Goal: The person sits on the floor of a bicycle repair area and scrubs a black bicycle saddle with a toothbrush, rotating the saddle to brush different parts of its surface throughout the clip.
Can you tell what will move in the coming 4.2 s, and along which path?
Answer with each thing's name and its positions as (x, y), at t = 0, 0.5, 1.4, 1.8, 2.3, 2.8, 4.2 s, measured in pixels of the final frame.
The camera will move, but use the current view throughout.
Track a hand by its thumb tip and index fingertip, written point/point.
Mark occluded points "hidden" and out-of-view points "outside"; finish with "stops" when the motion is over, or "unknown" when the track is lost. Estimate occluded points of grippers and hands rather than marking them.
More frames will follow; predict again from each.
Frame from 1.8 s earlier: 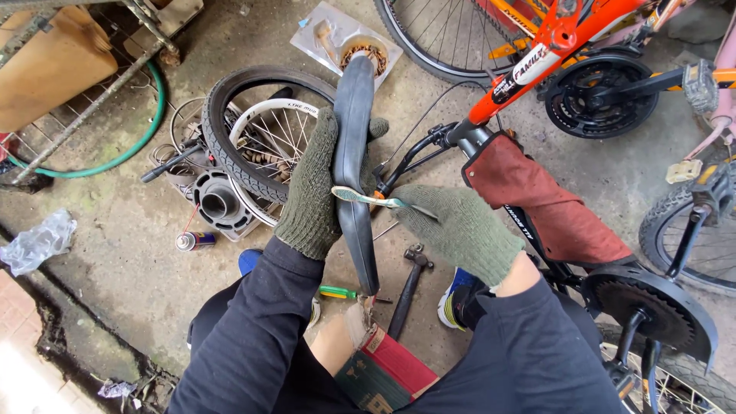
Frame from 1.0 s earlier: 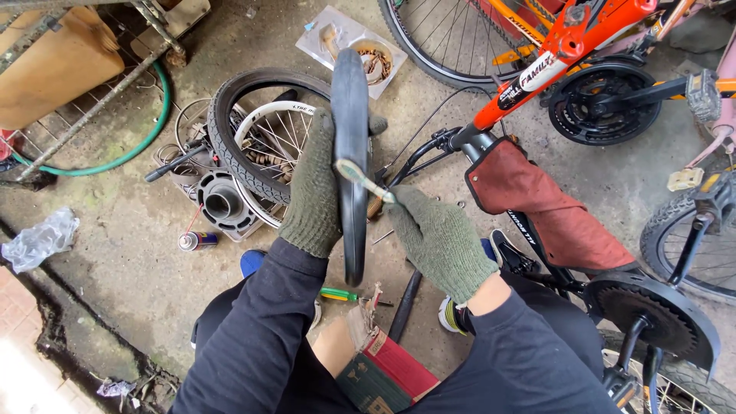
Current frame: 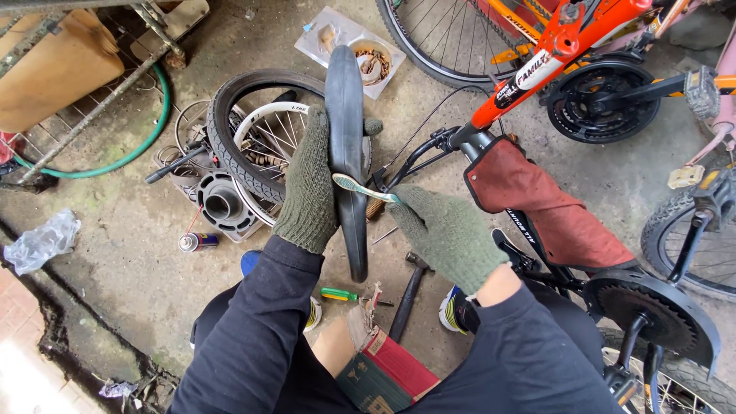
white and teal toothbrush: (375, 193) (363, 194) (370, 167) stops
left hand: (315, 121)/(344, 109) (308, 124)/(315, 110) (327, 117)/(358, 109) (310, 129)/(340, 112) (330, 117)/(340, 101) (315, 116)/(337, 107) (323, 121)/(369, 122)
right hand: (396, 210)/(397, 197) (379, 224)/(383, 207) (362, 219)/(380, 196) (379, 205)/(390, 202) (371, 201)/(382, 177) (377, 219)/(385, 183) (383, 200)/(393, 203)

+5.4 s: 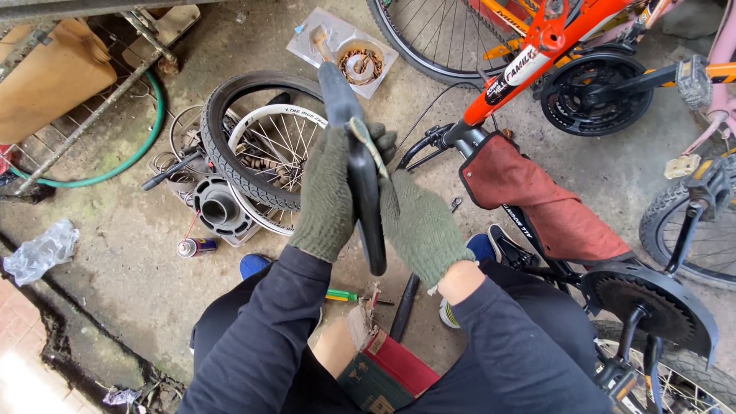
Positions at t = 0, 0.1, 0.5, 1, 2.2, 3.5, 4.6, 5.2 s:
black rubber bicycle inner tube: (360, 166) (345, 164) (360, 164) (345, 160) (346, 159) (325, 158) (339, 162) (350, 156)
white and teal toothbrush: (375, 153) (364, 172) (375, 151) (369, 168) (374, 171) (357, 186) (360, 166) (371, 151)
left hand: (336, 120)/(368, 121) (312, 115)/(350, 111) (322, 123)/(363, 123) (313, 121)/(323, 102) (317, 123)/(331, 110) (286, 116)/(325, 111) (305, 112)/(325, 111) (322, 127)/(340, 117)
right hand: (385, 191)/(395, 196) (376, 209)/(388, 210) (386, 190)/(394, 196) (380, 205)/(399, 206) (388, 207)/(402, 208) (372, 217)/(389, 215) (373, 199)/(387, 201) (384, 188)/(398, 190)

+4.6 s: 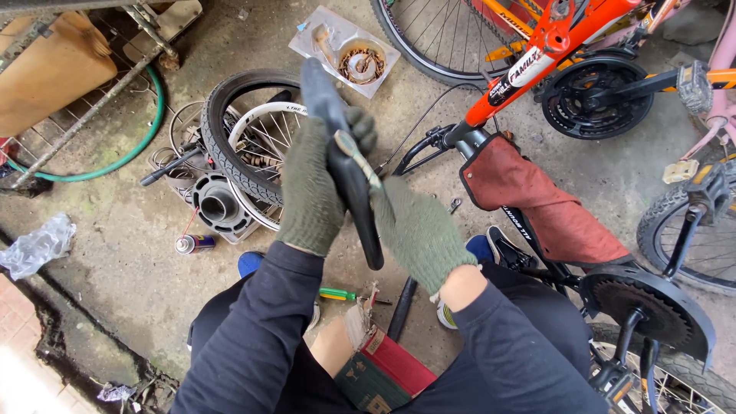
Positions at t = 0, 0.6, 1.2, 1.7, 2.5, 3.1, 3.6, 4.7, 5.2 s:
black rubber bicycle inner tube: (344, 162) (356, 156) (352, 169) (335, 183) (326, 176) (340, 163) (333, 153) (332, 149) (346, 152)
white and teal toothbrush: (365, 167) (376, 152) (380, 193) (378, 238) (357, 199) (365, 172) (362, 178) (354, 186) (364, 164)
left hand: (312, 111)/(332, 110) (328, 127)/(346, 117) (315, 121)/(333, 97) (276, 102)/(314, 94) (262, 104)/(311, 84) (293, 112)/(354, 92) (293, 122)/(345, 91) (289, 112)/(333, 115) (320, 134)/(367, 117)
right hand: (377, 200)/(391, 201) (389, 189)/(402, 191) (376, 229)/(389, 223) (386, 275)/(386, 251) (382, 233)/(385, 231) (370, 243)/(393, 213) (378, 236)/(376, 215) (372, 233)/(383, 226) (369, 221)/(384, 219)

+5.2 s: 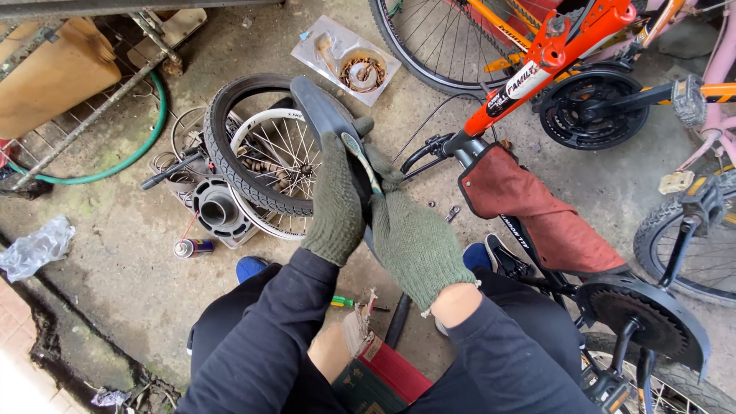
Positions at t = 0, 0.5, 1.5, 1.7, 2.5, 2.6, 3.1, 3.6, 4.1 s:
black rubber bicycle inner tube: (351, 156) (335, 155) (349, 153) (326, 157) (323, 151) (328, 153) (342, 148) (355, 159) (337, 159)
white and teal toothbrush: (367, 168) (365, 190) (363, 166) (354, 200) (358, 198) (361, 189) (364, 186) (374, 170) (386, 183)
left hand: (325, 138)/(371, 122) (299, 131)/(341, 116) (312, 134)/(357, 126) (282, 123)/(319, 114) (274, 122)/(314, 112) (284, 125)/(327, 115) (300, 127)/(360, 124) (329, 152)/(378, 143) (286, 125)/(342, 112)
right hand: (372, 224)/(387, 222) (376, 236)/(386, 237) (370, 225)/(382, 227) (369, 245)/(381, 246) (376, 241)/(388, 243) (374, 234)/(386, 237) (377, 235)/(390, 239) (380, 222)/(394, 227) (400, 229)/(411, 217)

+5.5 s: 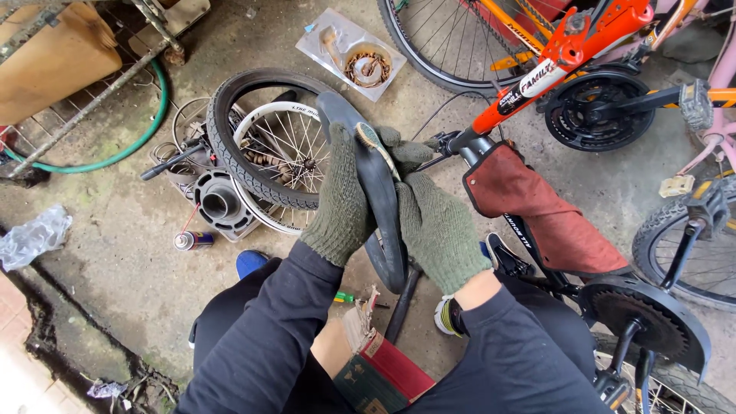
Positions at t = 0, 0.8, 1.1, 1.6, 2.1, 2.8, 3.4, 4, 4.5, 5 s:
black rubber bicycle inner tube: (375, 182) (368, 187) (343, 190) (368, 188) (387, 193) (382, 204) (375, 176) (377, 182) (367, 174) (363, 181)
white and teal toothbrush: (385, 156) (390, 184) (370, 231) (383, 176) (395, 168) (406, 161) (413, 143) (416, 142) (405, 151) (394, 180)
left hand: (326, 127)/(390, 130) (321, 131)/(382, 122) (299, 117)/(327, 103) (314, 121)/(381, 108) (379, 141)/(402, 134) (394, 179)/(388, 146) (385, 185)/(380, 138) (380, 192)/(380, 139) (372, 189)/(370, 129) (379, 189)/(372, 135)
right hand: (400, 197)/(404, 189) (372, 224)/(388, 207) (369, 261)/(374, 243) (399, 219)/(405, 213) (412, 209)/(417, 206) (419, 196)/(427, 187) (429, 187)/(428, 173) (431, 183)/(427, 168) (426, 190)/(422, 175) (424, 205)/(418, 191)

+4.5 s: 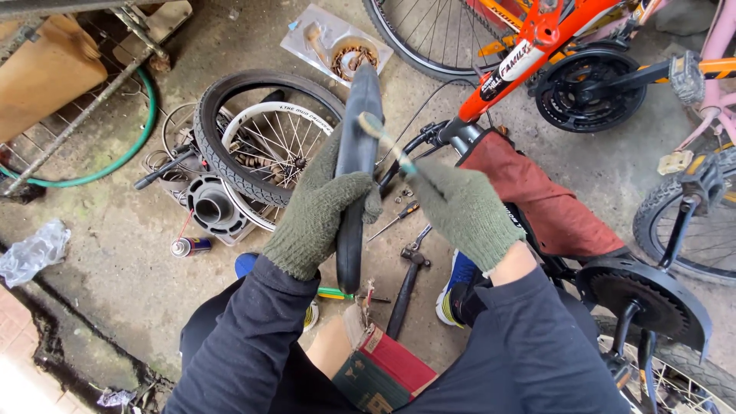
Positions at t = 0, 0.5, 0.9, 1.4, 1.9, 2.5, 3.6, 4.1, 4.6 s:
black rubber bicycle inner tube: (355, 173) (352, 179) (351, 175) (358, 182) (361, 184) (366, 176) (365, 173) (346, 162) (336, 159)
white and teal toothbrush: (394, 147) (385, 178) (376, 187) (391, 157) (404, 133) (402, 152) (371, 160) (368, 183) (372, 189)
left hand: (360, 188)/(357, 127) (367, 187)/(359, 133) (364, 187)/(352, 137) (366, 204)/(361, 145) (373, 201)/(372, 149) (383, 199)/(370, 145) (318, 128)/(386, 117) (290, 118)/(350, 97) (271, 102)/(331, 86)
right hand: (417, 186)/(413, 171) (415, 201)/(410, 188) (408, 202)/(396, 186) (411, 188)/(405, 173) (421, 175)/(416, 154) (424, 178)/(421, 167) (393, 198)/(387, 188) (397, 210)/(401, 201) (396, 230)/(401, 227)

